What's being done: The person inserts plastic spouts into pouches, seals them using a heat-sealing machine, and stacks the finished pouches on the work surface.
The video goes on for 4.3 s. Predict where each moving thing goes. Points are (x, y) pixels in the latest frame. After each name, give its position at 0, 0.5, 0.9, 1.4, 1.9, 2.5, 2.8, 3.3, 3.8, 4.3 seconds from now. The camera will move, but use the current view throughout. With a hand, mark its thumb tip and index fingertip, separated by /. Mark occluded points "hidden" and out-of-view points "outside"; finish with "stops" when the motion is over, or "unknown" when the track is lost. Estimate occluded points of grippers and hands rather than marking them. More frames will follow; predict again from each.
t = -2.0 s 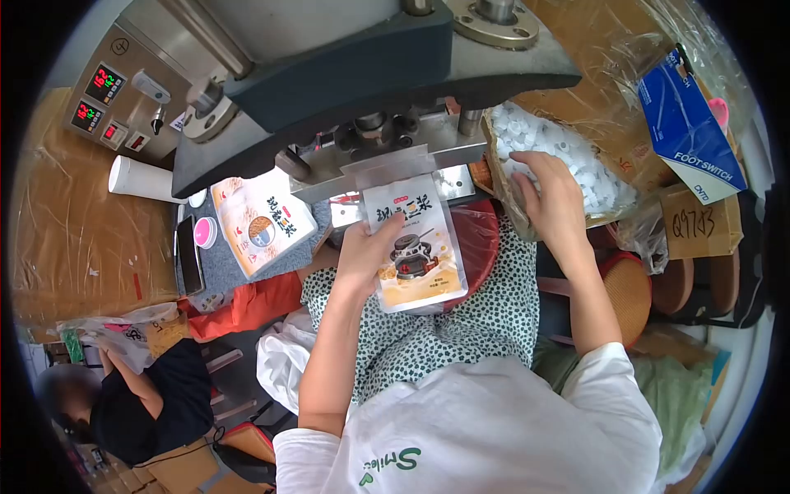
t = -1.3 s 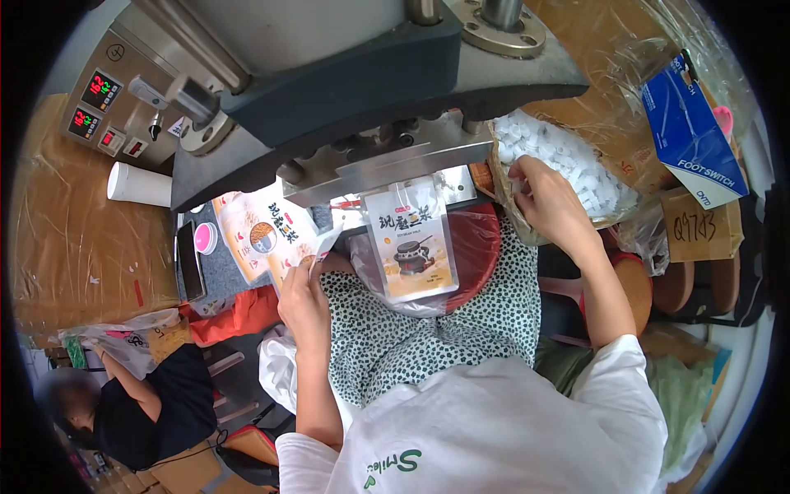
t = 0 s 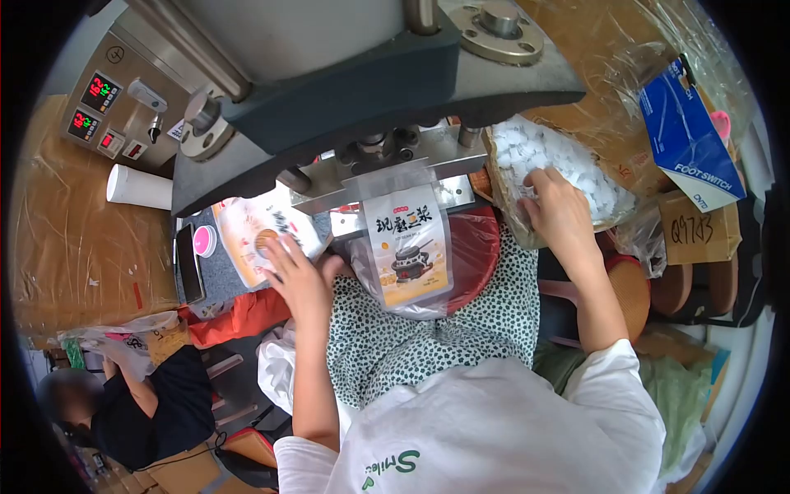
printed plastic pouch: (276, 237) (314, 268) (374, 268) (416, 272) (410, 250) hidden hidden hidden hidden hidden
printed plastic pouch: hidden (265, 236) (265, 236) (265, 236) (276, 240) (367, 283) (409, 271) (407, 243) (407, 243) hidden
printed plastic pouch: hidden hidden hidden hidden hidden (265, 237) (265, 237) (278, 240) (301, 255) (407, 265)
white plastic spout: hidden hidden (476, 214) (403, 196) hidden hidden hidden hidden hidden hidden
white plastic spout: hidden hidden hidden hidden hidden (398, 261) (400, 200) (398, 196) (395, 193) hidden
white plastic spout: hidden hidden hidden hidden hidden hidden hidden hidden (532, 184) (420, 235)
left hand: (323, 259)/(284, 237) (317, 290)/(314, 273) (347, 297)/(351, 273) (405, 252)/(409, 258) (331, 266)/(293, 239) (347, 305)/(356, 276) (398, 256)/(402, 262) (330, 269)/(296, 241) (309, 287)/(307, 262) (394, 283)/(395, 273)
right hand: (527, 201)/(530, 188) (532, 185)/(530, 175) (477, 228)/(471, 210) (455, 221)/(453, 190) (519, 184)/(514, 170) (418, 268)/(406, 258) (450, 229)/(440, 199) (514, 183)/(511, 168) (519, 181)/(511, 163) (432, 246)/(424, 225)

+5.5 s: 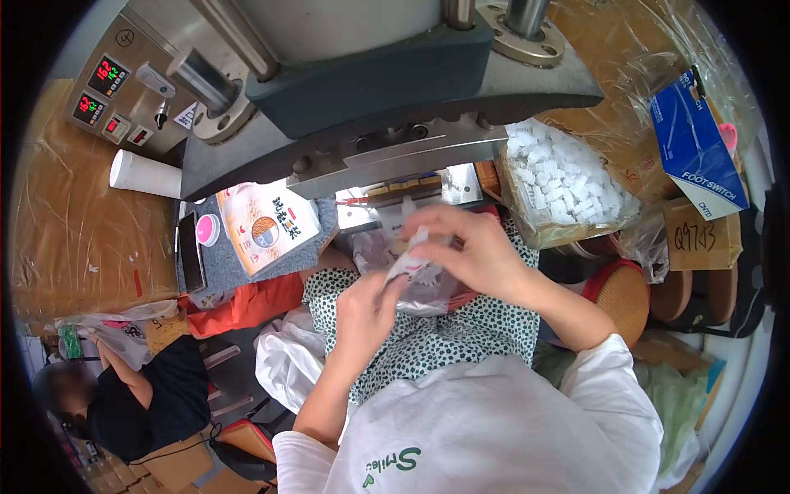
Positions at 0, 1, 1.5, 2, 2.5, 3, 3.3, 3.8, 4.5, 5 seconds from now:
printed plastic pouch: (409, 264) (415, 241) hidden hidden hidden hidden hidden hidden hidden hidden
printed plastic pouch: (270, 227) (339, 275) (418, 257) (416, 242) hidden hidden hidden hidden hidden hidden
printed plastic pouch: hidden (270, 222) (270, 222) (301, 238) (391, 276) (419, 246) (416, 245) hidden hidden hidden
printed plastic pouch: hidden hidden hidden hidden (271, 222) (271, 222) (307, 237) (388, 280) (426, 276) (419, 247)
white plastic spout: hidden (443, 227) (407, 188) hidden hidden hidden hidden hidden hidden hidden
left hand: (394, 286)/(395, 275) (330, 299)/(332, 270) (408, 235)/(413, 237) (333, 263)/(311, 232) (379, 292)/(381, 279) (387, 226)/(390, 235) (332, 269)/(312, 236) (361, 296)/(372, 281) (414, 264)/(411, 264) (325, 221)/(286, 202)
right hand: (416, 251)/(413, 224) (453, 233)/(445, 214) (464, 219)/(460, 190) (536, 189)/(527, 169) (410, 266)/(402, 237) (537, 196)/(533, 177) (539, 198)/(538, 188) (422, 274)/(412, 251) (450, 220)/(452, 193) (534, 178)/(525, 163)

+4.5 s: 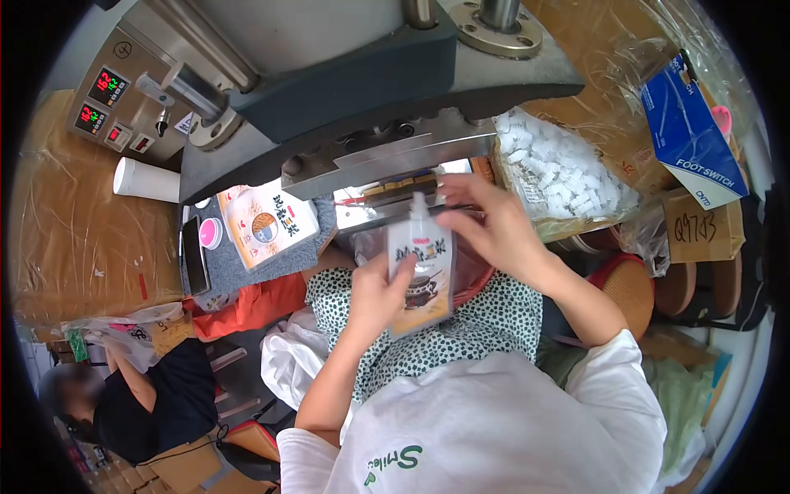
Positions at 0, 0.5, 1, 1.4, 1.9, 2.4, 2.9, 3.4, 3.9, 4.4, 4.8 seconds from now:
printed plastic pouch: (421, 273) (414, 244) (414, 244) hidden hidden hidden hidden hidden hidden hidden hidden
printed plastic pouch: (270, 224) (270, 224) (339, 271) (412, 267) (408, 233) (408, 233) hidden hidden hidden hidden hidden
printed plastic pouch: hidden hidden (268, 222) (268, 222) (275, 223) (340, 268) (422, 265) (415, 242) (415, 242) hidden hidden
printed plastic pouch: hidden hidden hidden hidden hidden (270, 221) (270, 221) (270, 221) (306, 251) (395, 267) (415, 244)
white plastic spout: hidden hidden (423, 236) (402, 193) (401, 190) (399, 187) hidden hidden hidden hidden hidden
white plastic spout: hidden hidden hidden hidden hidden (401, 235) (428, 204) hidden hidden hidden hidden
white plastic spout: hidden hidden hidden hidden hidden hidden hidden hidden (517, 169) (413, 244) hidden
left hand: (410, 261)/(408, 262) (323, 221)/(284, 203) (334, 294)/(338, 265) (406, 246)/(408, 249) (321, 251)/(288, 226) (330, 288)/(331, 269) (412, 259)/(409, 263) (357, 219)/(360, 223) (318, 275)/(318, 253) (384, 279)/(388, 265) (401, 213)/(408, 212)
right hand: (444, 216)/(444, 190) (529, 172)/(520, 158) (439, 247)/(430, 228) (450, 214)/(445, 183) (530, 188)/(531, 178) (422, 247)/(414, 231) (437, 221)/(434, 184) (524, 171)/(518, 155) (519, 186)/(517, 163) (416, 256)/(411, 227) (503, 195)/(500, 173)

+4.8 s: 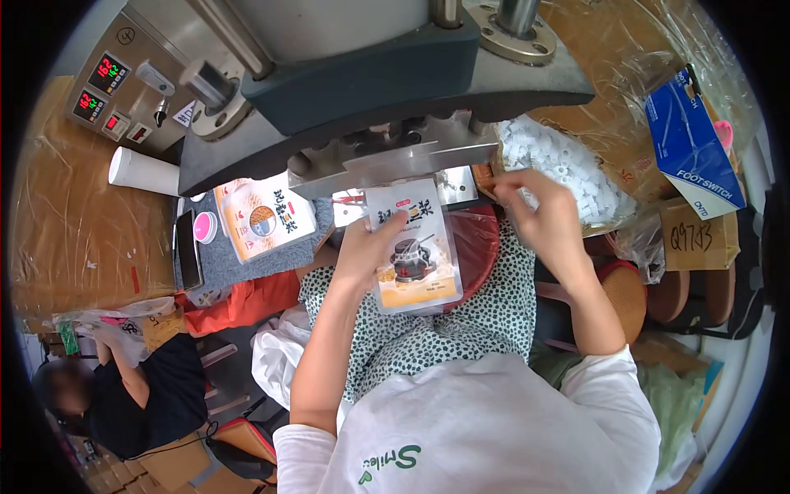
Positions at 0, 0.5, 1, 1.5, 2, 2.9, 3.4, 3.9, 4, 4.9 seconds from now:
printed plastic pouch: (267, 217) (299, 246) (331, 255) (398, 268) (430, 256) (412, 230) (412, 230) hidden hidden hidden
printed plastic pouch: hidden hidden (268, 217) (268, 217) (268, 217) (268, 217) (339, 268) (414, 250) (414, 245) hidden
printed plastic pouch: hidden hidden hidden hidden hidden hidden (269, 217) (269, 217) (269, 217) (387, 273)
white plastic spout: hidden hidden (518, 177) (482, 195) (440, 216) (416, 197) (401, 185) hidden hidden hidden
white plastic spout: hidden hidden hidden hidden hidden hidden (395, 244) (400, 183) hidden hidden
left hand: (401, 213)/(407, 213) (307, 275)/(305, 241) (317, 279)/(320, 255) (371, 288)/(382, 261) (417, 262)/(414, 257) (326, 234)/(290, 208) (335, 291)/(343, 263) (393, 212)/(404, 219) (391, 210)/(401, 214) (370, 288)/(375, 277)
right hand: (504, 199)/(502, 176) (530, 192)/(528, 179) (519, 187)/(511, 174) (428, 259)/(421, 243) (439, 230)/(436, 198) (532, 191)/(529, 182) (417, 253)/(408, 237) (475, 221)/(470, 198) (523, 201)/(522, 187) (418, 260)/(409, 239)

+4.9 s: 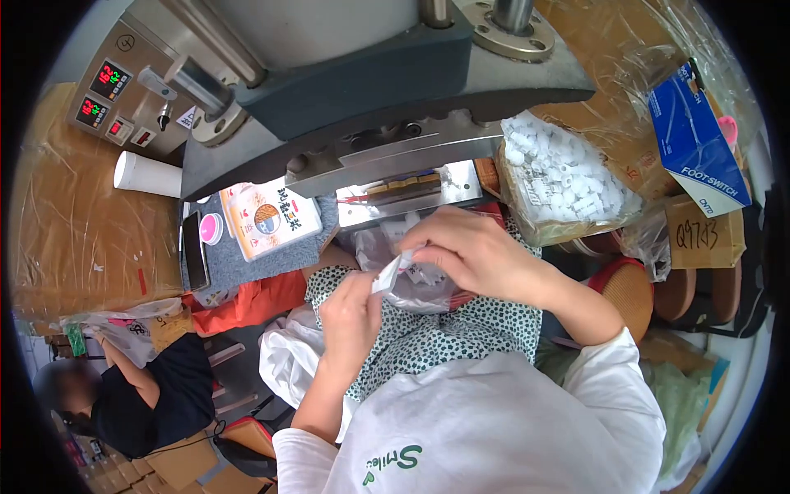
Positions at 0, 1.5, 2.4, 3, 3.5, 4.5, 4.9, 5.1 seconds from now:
printed plastic pouch: (273, 217) (420, 269) (419, 241) (386, 253) (436, 245) (209, 303) hidden hidden
left hand: (374, 288)/(379, 277) (409, 269)/(407, 266) (406, 220)/(413, 220) (367, 235)/(372, 230) (419, 224)/(420, 220) (213, 296)/(219, 289) (236, 301)/(237, 299) (252, 309)/(251, 305)
right hand: (420, 260)/(411, 240) (433, 226)/(430, 196) (513, 165)/(511, 145) (521, 156)/(523, 145) (485, 153)/(484, 140) (469, 150)/(453, 136) (470, 158)/(463, 146) (470, 163)/(467, 155)

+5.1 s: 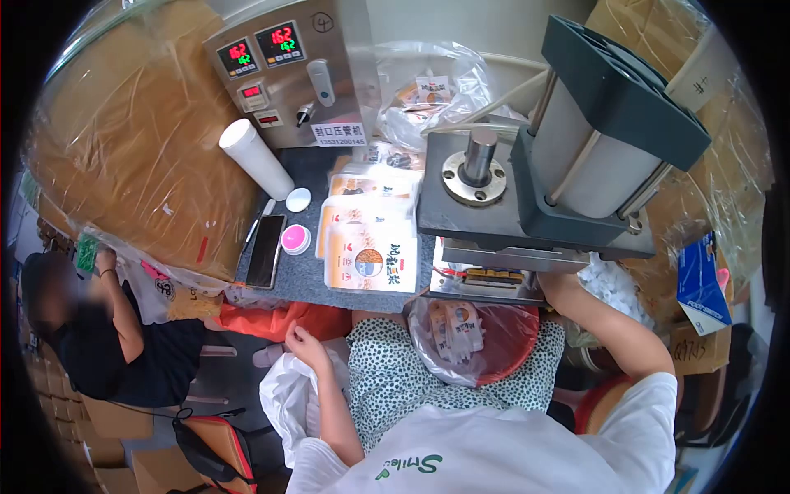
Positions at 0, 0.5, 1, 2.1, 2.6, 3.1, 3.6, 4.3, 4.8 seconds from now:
printed plastic pouch: (372, 257) (372, 257) (372, 257) (372, 257) (372, 257) (372, 257) (372, 257) (374, 266) (390, 305)
bundle of printed pouches: hidden hidden hidden (437, 123) (419, 124) (415, 140) (331, 151) hidden hidden
left hand: (296, 327)/(294, 323) (370, 337)/(371, 332) (355, 355)/(353, 349) (442, 160)/(450, 128) (437, 133)/(431, 121) (443, 128)/(446, 139) (324, 172)/(314, 155) (420, 310)/(400, 271) (395, 322)/(397, 315)
right hand: (540, 271)/(538, 263) (542, 322)/(542, 311) (290, 320)/(298, 326) (484, 368)/(478, 369) (482, 371)/(476, 371) (482, 374)/(476, 372) (488, 372)/(480, 371) (583, 310)/(587, 294) (592, 303)/(599, 297)

